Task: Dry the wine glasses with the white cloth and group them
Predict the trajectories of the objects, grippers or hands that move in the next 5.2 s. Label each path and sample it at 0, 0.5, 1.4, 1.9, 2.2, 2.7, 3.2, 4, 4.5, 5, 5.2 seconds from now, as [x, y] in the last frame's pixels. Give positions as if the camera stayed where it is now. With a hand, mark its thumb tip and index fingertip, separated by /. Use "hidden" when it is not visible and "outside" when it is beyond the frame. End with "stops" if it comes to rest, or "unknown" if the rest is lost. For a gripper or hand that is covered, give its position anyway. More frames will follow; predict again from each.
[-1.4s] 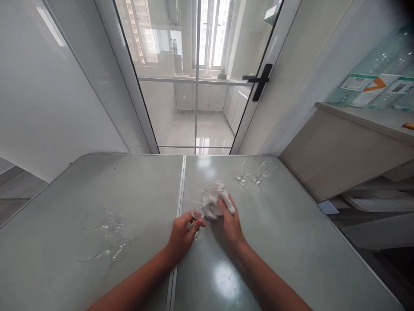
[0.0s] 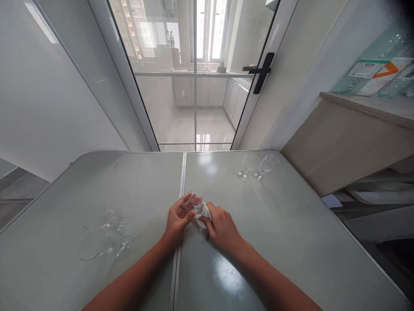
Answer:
white cloth: [203, 213] [234, 194] [221, 204] [221, 216] [210, 219] [227, 190] [224, 182] [225, 199] [151, 226] [210, 219] [217, 210]
clear wine glass: [193, 210] [193, 206] [205, 227] [197, 215] [195, 214] [230, 179] [227, 170] stops
clear wine glass: [105, 247] [105, 247] [105, 247] [105, 247] [105, 247] [105, 247] [105, 247] [105, 247] [103, 254] [192, 219] [199, 208]
left hand: [195, 212]/[194, 197] [193, 216]/[185, 196] [207, 236]/[203, 217] [201, 223]/[192, 202] [199, 224]/[191, 202] [191, 210]/[189, 200] [192, 212]/[195, 207] [191, 208]/[192, 210] [180, 196]/[182, 208] [181, 204]/[203, 221] [201, 219]/[206, 215]
right hand: [203, 217]/[204, 219] [238, 190]/[236, 191] [212, 205]/[215, 208] [219, 213]/[218, 219] [205, 218]/[201, 211] [224, 182]/[224, 181] [224, 172]/[226, 171] [226, 189]/[225, 186] [92, 282]/[92, 258] [196, 209]/[200, 214] [223, 189]/[211, 186]

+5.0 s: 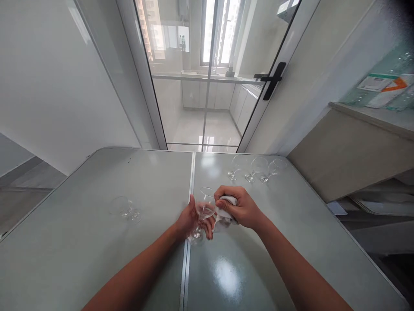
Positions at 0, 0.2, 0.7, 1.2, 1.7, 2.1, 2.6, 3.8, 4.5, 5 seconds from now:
white cloth: [225, 210] [229, 205] [248, 186] [228, 197] [224, 205] [231, 210] [227, 208] [245, 196] [222, 190] [228, 215]
clear wine glass: [204, 212] [209, 203] [215, 205] [213, 203] [218, 210] [223, 216] [220, 213] [220, 208] [212, 197] [216, 213]
left hand: [194, 197]/[213, 214] [212, 212]/[216, 209] [209, 206]/[212, 194] [208, 206]/[209, 192] [216, 214]/[216, 200] [224, 221]/[218, 229] [222, 222]/[223, 213] [215, 214]/[217, 200] [210, 204]/[209, 209] [211, 220]/[211, 226]
right hand: [213, 200]/[215, 206] [235, 185]/[222, 183] [246, 187]/[246, 183] [232, 207]/[226, 195] [226, 207]/[222, 189] [238, 209]/[222, 195] [234, 192]/[229, 199] [260, 188]/[255, 185] [223, 208]/[219, 210] [226, 222]/[219, 223]

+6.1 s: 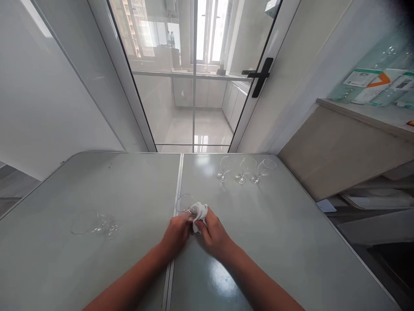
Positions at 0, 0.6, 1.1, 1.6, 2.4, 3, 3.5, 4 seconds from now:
white cloth: [199, 214] [199, 231] [204, 238] [217, 205] [213, 209] [211, 218] [234, 198] [235, 197]
clear wine glass: [188, 210] [192, 217] [193, 223] [190, 214] [198, 232] [191, 222] [231, 188] [237, 182]
left hand: [191, 219]/[191, 229] [187, 218]/[191, 197] [182, 226]/[190, 201] [193, 225]/[183, 202] [204, 243]/[193, 223] [197, 231]/[185, 210] [195, 221]/[186, 202] [198, 222]/[196, 216]
right hand: [197, 220]/[194, 221] [195, 226]/[192, 236] [196, 239]/[194, 243] [215, 203]/[210, 205] [208, 211]/[215, 220] [205, 221]/[206, 217] [231, 193]/[230, 197] [233, 191]/[233, 192]

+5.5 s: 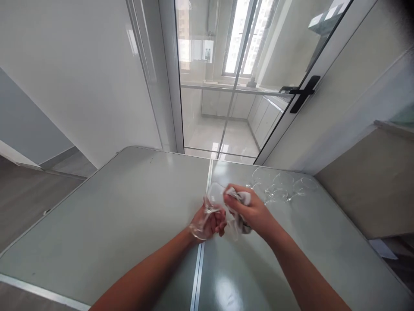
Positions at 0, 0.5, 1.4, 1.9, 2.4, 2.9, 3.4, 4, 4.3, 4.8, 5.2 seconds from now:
white cloth: [238, 212] [258, 210] [245, 217] [246, 220] [248, 220] [245, 218] [255, 229] [252, 222] [246, 219] [253, 231] [270, 207]
clear wine glass: [211, 209] [235, 215] [235, 222] [237, 222] [241, 222] [238, 220] [245, 230] [242, 225] [238, 221] [242, 232] [232, 204]
left hand: [210, 197]/[225, 215] [231, 223]/[229, 226] [231, 229]/[231, 232] [227, 229]/[229, 224] [233, 227]/[230, 234] [230, 226]/[230, 229] [234, 227]/[232, 243] [232, 225]/[233, 240] [229, 226]/[230, 226] [231, 229]/[229, 243] [225, 217]/[227, 219]
right hand: [222, 196]/[229, 207] [269, 197]/[254, 194] [253, 224]/[248, 217] [250, 226]/[242, 206] [255, 206]/[247, 203] [257, 213]/[249, 204] [260, 232]/[252, 215] [258, 220]/[250, 211] [256, 210]/[246, 207] [267, 217]/[258, 219] [293, 203]/[277, 195]

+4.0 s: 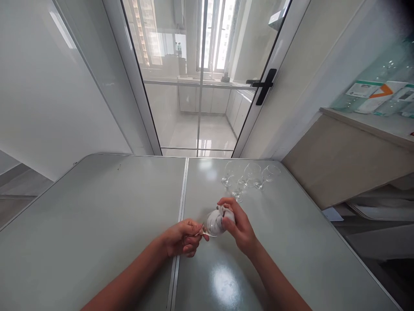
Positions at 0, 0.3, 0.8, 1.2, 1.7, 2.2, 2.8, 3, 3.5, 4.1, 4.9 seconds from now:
white cloth: [219, 220] [216, 217] [220, 229] [238, 201] [221, 211] [219, 216] [220, 217] [220, 231] [238, 246] [225, 254] [214, 230]
clear wine glass: [213, 224] [211, 220] [213, 231] [203, 204] [215, 223] [213, 229] [213, 231] [213, 235] [220, 230] [216, 248] [215, 216]
left hand: [203, 226]/[206, 241] [202, 227]/[204, 226] [202, 231]/[202, 245] [195, 220]/[200, 221] [203, 234]/[205, 237] [201, 232]/[201, 242] [202, 233]/[201, 244] [200, 240]/[204, 248] [207, 238]/[210, 232] [207, 250]/[203, 259] [200, 225]/[203, 219]
right hand: [224, 218]/[218, 209] [225, 206]/[217, 205] [232, 213]/[226, 215] [256, 194]/[244, 188] [227, 207]/[219, 203] [223, 211]/[217, 214] [223, 212]/[212, 198] [222, 230]/[209, 222] [220, 228]/[221, 231] [222, 249]/[216, 265] unknown

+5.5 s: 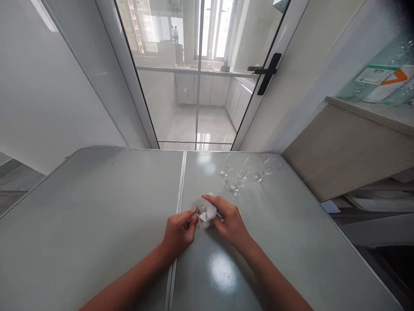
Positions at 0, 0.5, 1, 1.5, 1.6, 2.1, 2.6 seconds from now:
white cloth: [207, 212] [215, 214] [219, 218] [238, 197] [219, 201] [206, 217] [221, 213]
clear wine glass: [204, 214] [208, 217] [210, 220] [212, 211] [214, 211] [204, 214] [215, 219]
left hand: [197, 217]/[199, 214] [202, 220]/[204, 225] [204, 224]/[204, 231] [201, 218]/[205, 227] [202, 221]/[204, 230] [198, 216]/[197, 224] [204, 230]/[206, 231]
right hand: [214, 214]/[203, 198] [215, 212]/[212, 205] [218, 216]/[211, 211] [252, 190]/[247, 188] [238, 191]/[221, 188] [198, 229]/[197, 201] [224, 195]/[212, 206]

